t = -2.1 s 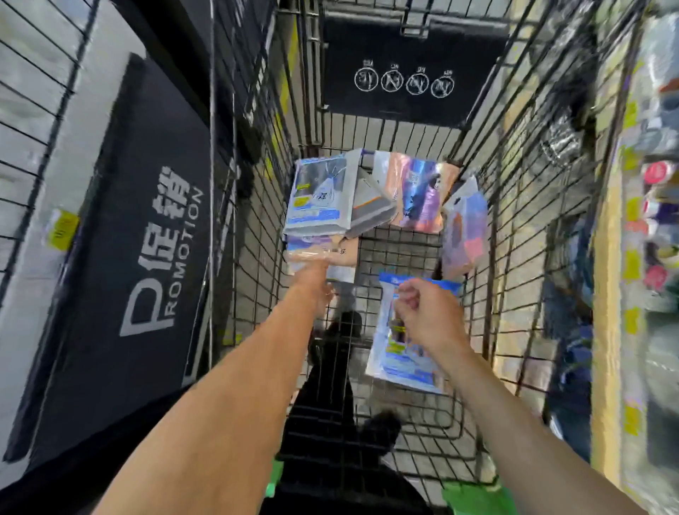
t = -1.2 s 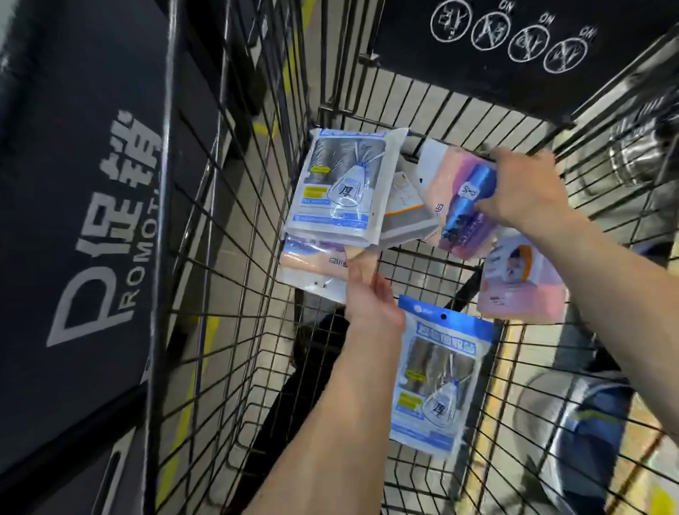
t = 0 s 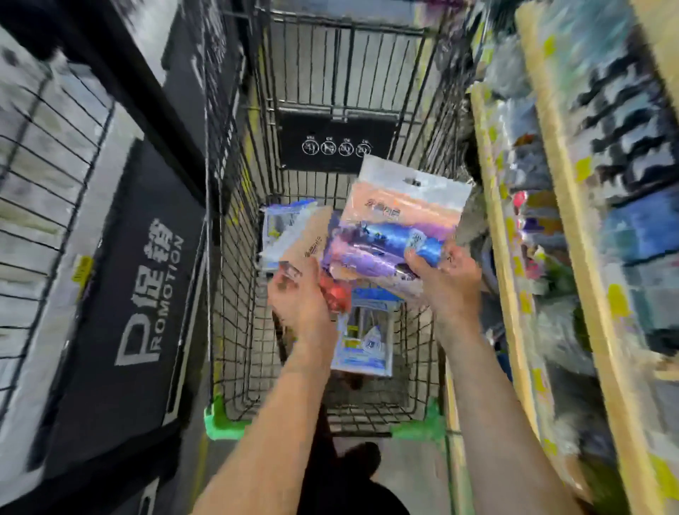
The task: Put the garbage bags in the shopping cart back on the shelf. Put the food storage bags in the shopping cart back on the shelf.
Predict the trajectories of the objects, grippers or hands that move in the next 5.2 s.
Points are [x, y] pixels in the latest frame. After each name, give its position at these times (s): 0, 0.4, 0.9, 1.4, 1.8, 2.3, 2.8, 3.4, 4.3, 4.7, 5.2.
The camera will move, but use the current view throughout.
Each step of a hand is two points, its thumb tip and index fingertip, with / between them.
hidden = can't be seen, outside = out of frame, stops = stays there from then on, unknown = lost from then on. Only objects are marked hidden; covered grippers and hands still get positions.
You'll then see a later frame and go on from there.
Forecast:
peach pack with blue and purple bag rolls: [398, 231] outside outside outside outside outside outside outside hidden hidden hidden
peach pack with red and purple bag rolls: [308, 255] [470, 256] outside outside outside hidden hidden hidden hidden hidden hidden
blue and white drawstring bag pack: [364, 334] [364, 334] [364, 334] [364, 334] [364, 334] [364, 334] [364, 334] [364, 334] [364, 334] [369, 319] [358, 309]
left hand: [316, 263]/[303, 269] [496, 245]/[495, 256] outside outside outside outside outside [566, 138]/[576, 140] [322, 260]/[327, 261] [357, 306]/[346, 307] [330, 255]/[328, 256]
right hand: [404, 256]/[418, 245] [633, 332]/[658, 337] outside outside outside outside outside [607, 141]/[612, 149] [377, 251]/[377, 254] [369, 297]/[390, 285] [364, 267]/[367, 269]

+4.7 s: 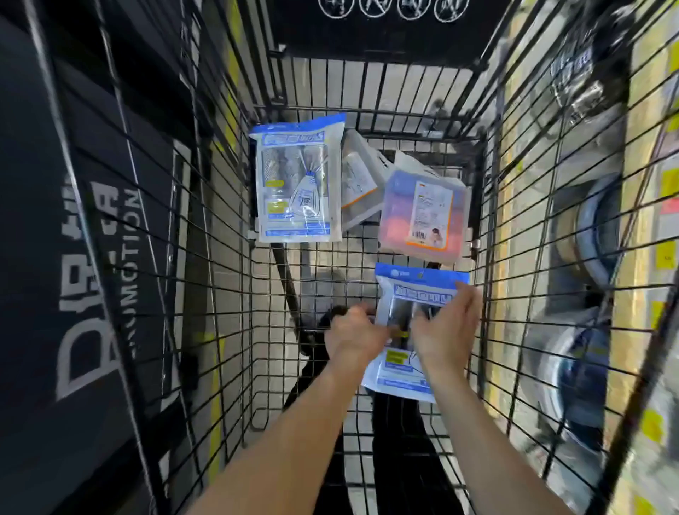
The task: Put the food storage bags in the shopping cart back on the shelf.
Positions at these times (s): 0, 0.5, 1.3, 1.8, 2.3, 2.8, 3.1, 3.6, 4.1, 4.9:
white and pink garbage bag pack: [424, 212] [424, 212] [469, 190] [417, 196] [414, 188] [468, 132] [476, 157] [390, 231] [461, 222] hidden
white and gray garbage bag pack: [361, 181] [361, 181] [362, 185] [400, 256] [408, 261] [401, 221] [359, 215] [338, 225] [344, 173] hidden
left hand: [400, 326]/[380, 318] [360, 239]/[355, 239] [352, 206]/[339, 216] [378, 245]/[361, 249] [393, 278]/[386, 274] [375, 212]/[379, 223] [353, 272]/[360, 277] [348, 265]/[332, 255] [318, 193]/[282, 169] unknown
right hand: [418, 309]/[452, 289] [414, 265]/[418, 264] [457, 209]/[475, 201] [454, 243]/[452, 245] [433, 197]/[448, 206] [485, 173]/[478, 165] [510, 195]/[489, 189] [415, 251]/[404, 257] [505, 257]/[495, 246] unknown

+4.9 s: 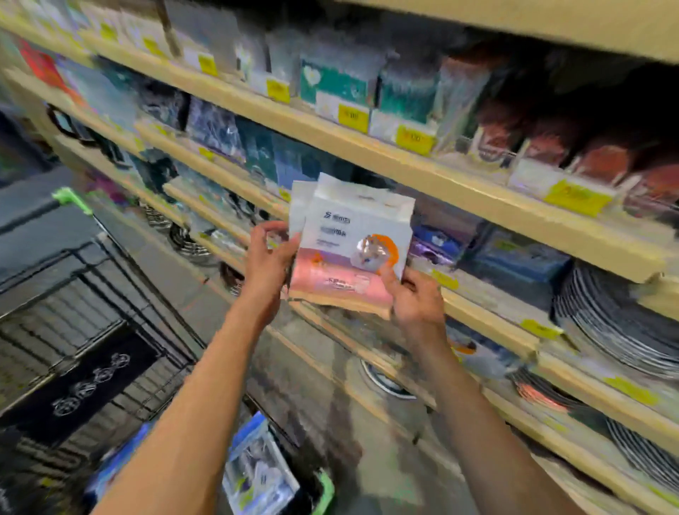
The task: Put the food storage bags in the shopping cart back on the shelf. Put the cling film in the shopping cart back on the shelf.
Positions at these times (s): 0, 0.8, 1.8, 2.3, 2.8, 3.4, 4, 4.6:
black wire shopping cart: [127, 435] [127, 435] [127, 435] [129, 382] [176, 448] outside outside outside
white and pink garbage bag pack: [352, 246] [377, 203] [360, 200] stops
blue and white drawstring bag pack: [258, 467] [258, 467] [258, 467] [258, 467] [258, 467] [258, 467] [258, 467] outside
left hand: [298, 240]/[289, 228] [330, 171]/[334, 177] [311, 201]/[311, 203] [110, 421]/[77, 423] outside outside outside outside
right hand: [382, 264]/[392, 297] [388, 202]/[394, 229] [361, 225]/[361, 229] [253, 352]/[261, 353] [280, 385]/[281, 385] outside/[375, 504] outside outside

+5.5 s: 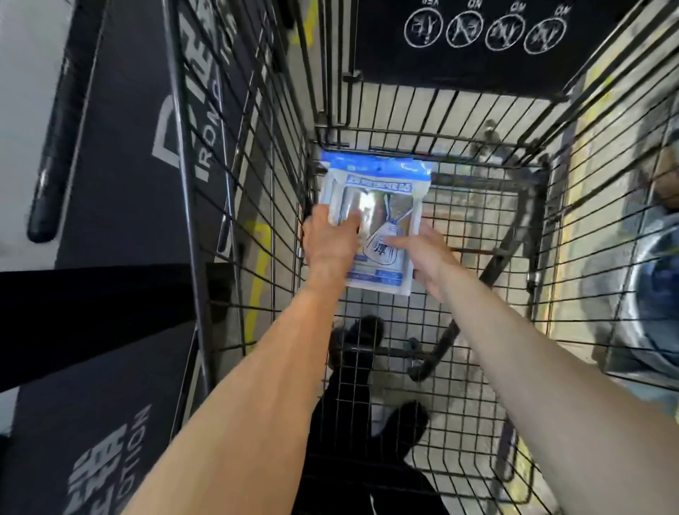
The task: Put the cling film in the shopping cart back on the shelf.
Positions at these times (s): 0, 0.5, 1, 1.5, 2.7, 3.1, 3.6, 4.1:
blue and white drawstring bag pack: [377, 223] [413, 258] outside hidden hidden hidden hidden hidden
blue and white drawstring bag pack: [327, 191] [349, 233] [514, 259] outside outside hidden hidden hidden
left hand: [357, 206]/[335, 207] [382, 210]/[372, 228] outside unknown
right hand: [373, 240]/[391, 225] [441, 291]/[450, 266] unknown

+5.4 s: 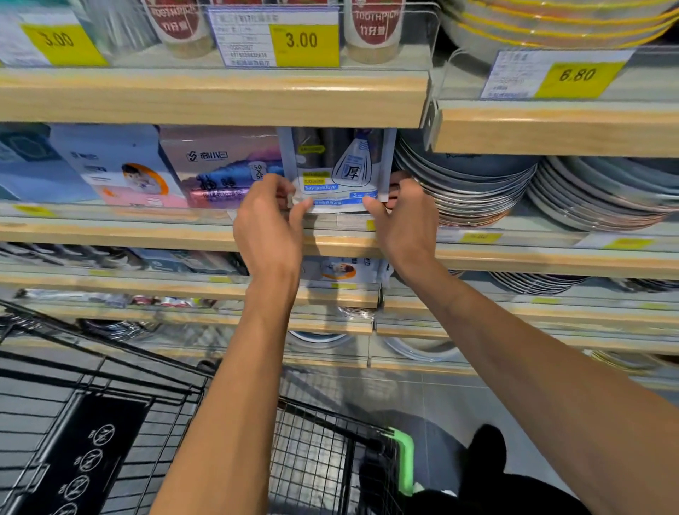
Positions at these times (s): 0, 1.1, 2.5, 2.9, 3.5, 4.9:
black wire shopping cart: [196, 451] [196, 451] [196, 451] [196, 451] [196, 451] outside
peach pack with blue and purple bag rolls: [223, 167] [223, 167] [267, 159] [270, 163] [314, 162] [314, 162]
left hand: [310, 195]/[294, 193] [303, 175]/[296, 182] [215, 205]/[180, 171] [210, 212]/[201, 170] [83, 191]/[63, 178] outside
right hand: [367, 194]/[391, 191] [373, 185]/[390, 193] [277, 221]/[282, 210] [275, 218]/[278, 193] [152, 212]/[152, 185] [55, 446]/[81, 440]

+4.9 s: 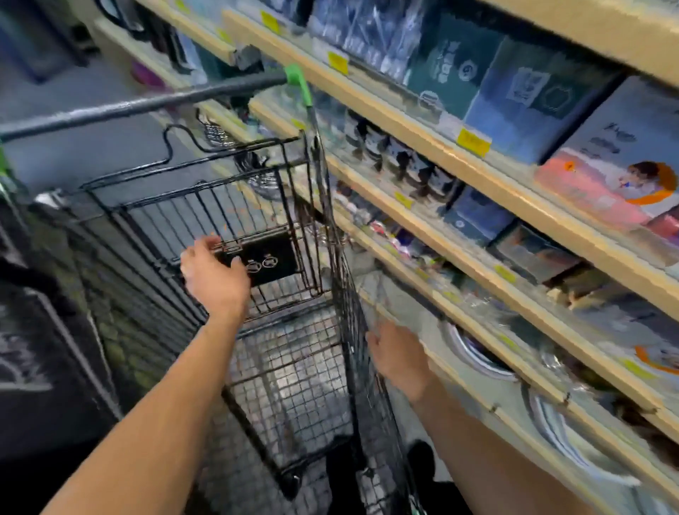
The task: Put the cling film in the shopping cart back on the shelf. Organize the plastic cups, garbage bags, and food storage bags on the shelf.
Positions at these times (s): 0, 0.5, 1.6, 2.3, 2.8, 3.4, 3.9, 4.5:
black wire shopping cart: [260, 340] [239, 356] [70, 217] outside outside outside outside outside
left hand: [234, 256]/[217, 243] [106, 420]/[95, 391] [54, 324]/[26, 327] outside outside outside outside outside
right hand: [368, 331]/[373, 337] [349, 311]/[348, 321] [190, 197]/[195, 188] [100, 97]/[102, 85] [38, 52]/[39, 35] outside/[9, 14] outside outside

